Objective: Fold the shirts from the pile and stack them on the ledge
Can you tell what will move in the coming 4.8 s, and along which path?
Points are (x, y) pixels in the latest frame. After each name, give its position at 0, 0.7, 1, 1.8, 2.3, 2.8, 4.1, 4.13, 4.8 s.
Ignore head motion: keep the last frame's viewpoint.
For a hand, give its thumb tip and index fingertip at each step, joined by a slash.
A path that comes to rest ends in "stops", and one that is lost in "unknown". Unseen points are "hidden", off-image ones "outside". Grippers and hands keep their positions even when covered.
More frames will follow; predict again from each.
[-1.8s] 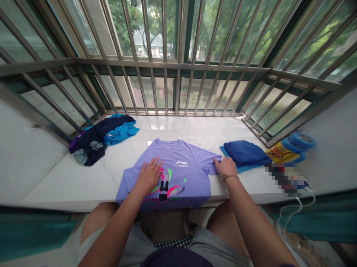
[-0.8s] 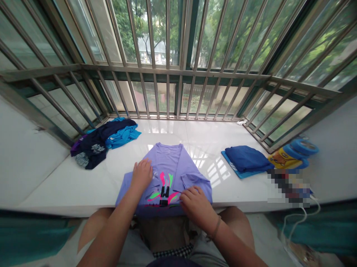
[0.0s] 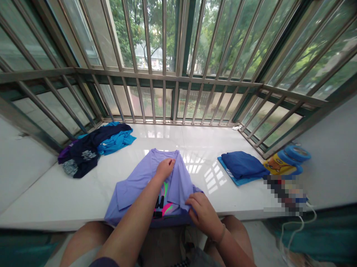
left hand: (174, 160)/(174, 165) (177, 165)/(175, 168) (176, 164)/(175, 165) (173, 168)/(175, 167) (174, 166)/(176, 165) (176, 167)/(176, 162) (182, 200)/(193, 197) (183, 201)/(192, 198) (193, 199)/(197, 198)
right hand: (193, 207)/(186, 205) (204, 195)/(200, 189) (210, 187)/(209, 186) (198, 189)/(200, 191) (194, 198)/(199, 194) (194, 200)/(200, 195) (201, 185)/(199, 186) (202, 185)/(200, 185) (206, 185)/(200, 182)

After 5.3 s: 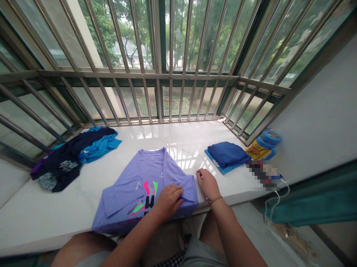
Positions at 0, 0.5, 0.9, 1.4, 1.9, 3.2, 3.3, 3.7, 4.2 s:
left hand: (181, 199)/(185, 193) (175, 192)/(177, 190) (178, 197)/(179, 195) (188, 184)/(190, 178) (190, 188)/(192, 176) (152, 197)/(156, 187) (152, 197)/(155, 187) (152, 197)/(155, 187) (180, 196)/(179, 181)
right hand: (198, 174)/(196, 175) (187, 185)/(188, 195) (191, 175)/(190, 181) (195, 173)/(194, 177) (197, 185)/(199, 180) (162, 190)/(164, 193) (160, 191)/(162, 193) (177, 186)/(176, 185) (194, 178)/(193, 178)

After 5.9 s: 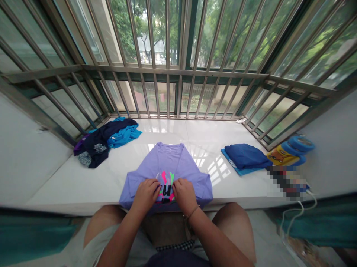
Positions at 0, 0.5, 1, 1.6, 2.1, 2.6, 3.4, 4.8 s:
left hand: (159, 186)/(161, 185) (192, 197)/(196, 187) (204, 200)/(203, 194) (195, 183)/(200, 179) (202, 191)/(201, 181) (202, 192)/(201, 187) (176, 177)/(177, 170) (151, 168)/(152, 168)
right hand: (173, 185)/(174, 187) (207, 175)/(203, 172) (208, 179)/(205, 173) (205, 181)/(200, 171) (209, 179)/(202, 174) (214, 175)/(211, 175) (191, 178)/(193, 167) (190, 167)/(186, 166)

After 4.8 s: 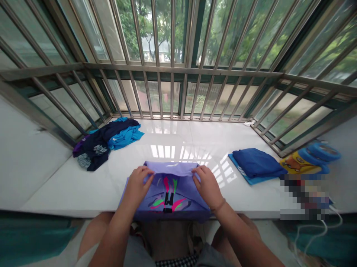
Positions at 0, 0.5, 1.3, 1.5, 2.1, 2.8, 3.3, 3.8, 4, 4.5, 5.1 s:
lavender printed T-shirt: (169, 190) (170, 195) (169, 195) (169, 194) (175, 191) (180, 186) (182, 185) (182, 198) (182, 200) (182, 197) (183, 186)
left hand: (152, 174)/(153, 173) (155, 188)/(158, 183) (156, 195)/(157, 192) (164, 184)/(164, 175) (167, 172)/(161, 161) (163, 156)/(163, 151) (157, 151)/(157, 151) (146, 208)/(151, 206) (148, 202)/(150, 200) (167, 189)/(167, 176) (170, 166)/(169, 155)
right hand: (195, 175)/(191, 173) (192, 193)/(190, 188) (192, 199)/(189, 192) (179, 188)/(180, 174) (189, 172)/(194, 161) (198, 157)/(199, 150) (208, 157)/(207, 156) (221, 211)/(211, 205) (221, 209)/(211, 203) (196, 192)/(197, 176) (193, 167)/(195, 156)

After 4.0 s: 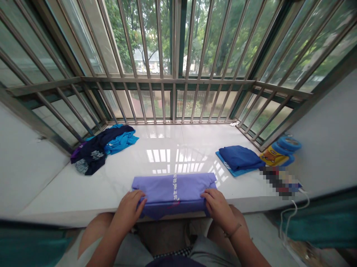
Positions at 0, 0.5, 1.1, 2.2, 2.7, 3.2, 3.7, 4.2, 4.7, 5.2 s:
lavender printed T-shirt: (175, 194) (175, 193) (176, 184) (175, 178) (176, 177) (176, 171) (175, 176) (175, 172) (174, 173) (174, 179)
left hand: (143, 199)/(145, 197) (161, 186)/(161, 175) (163, 166)/(163, 156) (164, 158)/(164, 150) (156, 152)/(157, 146) (151, 144)/(151, 144) (143, 170)/(148, 168) (147, 147)/(149, 146) (144, 156)/(147, 154) (141, 185)/(145, 178)
right hand: (209, 199)/(201, 195) (187, 186)/(188, 173) (185, 165)/(187, 155) unknown

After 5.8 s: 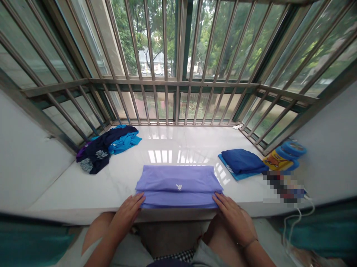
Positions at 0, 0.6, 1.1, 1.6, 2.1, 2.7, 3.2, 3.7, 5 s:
lavender printed T-shirt: (178, 186) (180, 184) (178, 183) (192, 183) (179, 185) (177, 183) (229, 169) hidden (243, 161)
left hand: (137, 208)/(146, 199) (139, 189)/(140, 187) (142, 182)/(139, 178) (140, 181)/(139, 181) (140, 182)/(141, 183) stops
right hand: (223, 210)/(213, 197) (222, 190)/(220, 189) (216, 184)/(217, 187) (219, 166)/(221, 167) (152, 204)/(155, 186) (180, 182)/(177, 177) (236, 153)/(232, 153) unknown

